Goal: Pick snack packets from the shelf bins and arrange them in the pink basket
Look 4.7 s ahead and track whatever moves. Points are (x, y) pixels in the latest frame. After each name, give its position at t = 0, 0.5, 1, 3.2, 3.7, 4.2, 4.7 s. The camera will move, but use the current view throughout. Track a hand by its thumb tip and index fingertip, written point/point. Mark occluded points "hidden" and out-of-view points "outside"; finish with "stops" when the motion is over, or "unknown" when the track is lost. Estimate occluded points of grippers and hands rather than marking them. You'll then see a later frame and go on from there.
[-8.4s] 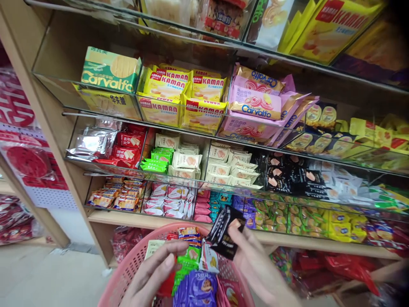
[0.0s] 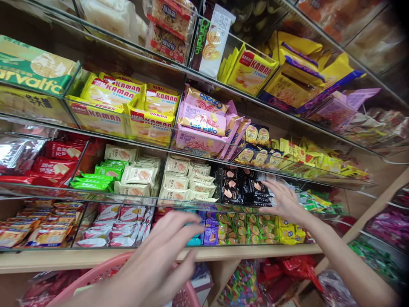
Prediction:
left hand: (199, 251)/(208, 235) (264, 188)/(258, 183) (262, 188)/(255, 181) outside/(121, 301) outside outside outside
right hand: (260, 205)/(262, 182) (260, 203)/(264, 189) (262, 204)/(265, 193) outside/(204, 276) outside outside outside

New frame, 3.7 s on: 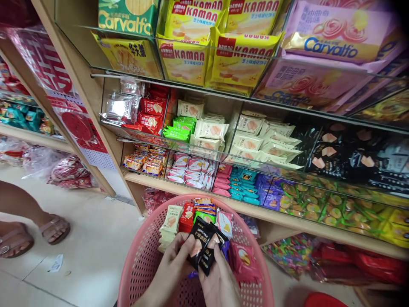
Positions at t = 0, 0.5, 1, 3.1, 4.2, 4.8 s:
black snack packet: (199, 239) (181, 229) (175, 282) hidden hidden hidden
black snack packet: (212, 252) (224, 245) (194, 298) hidden hidden hidden
left hand: (195, 236)/(195, 245) (178, 226)/(179, 236) (188, 297)/(185, 288) (181, 256)/(189, 240) unknown
right hand: (217, 246)/(209, 235) (225, 239)/(217, 235) (196, 269)/(178, 275) unknown

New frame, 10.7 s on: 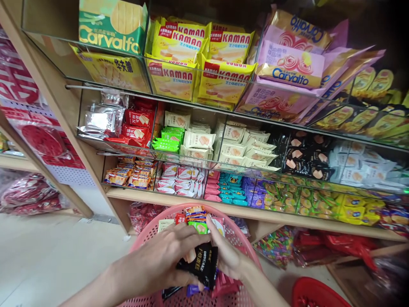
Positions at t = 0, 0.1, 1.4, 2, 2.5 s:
black snack packet: (199, 260) (199, 262) outside (188, 267) (188, 267)
left hand: (197, 289)/(216, 238) (193, 289)/(214, 238) outside/(188, 279) (170, 274)/(187, 243) (174, 267)/(189, 238)
right hand: (206, 218)/(186, 240) (205, 219)/(184, 242) (198, 265)/(168, 303) (219, 271)/(206, 277) (214, 275)/(204, 280)

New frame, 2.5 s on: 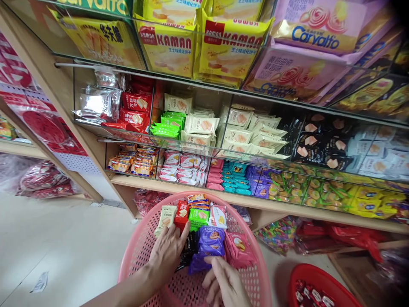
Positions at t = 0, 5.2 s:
right hand: (213, 259)/(203, 262) (403, 21)/outside

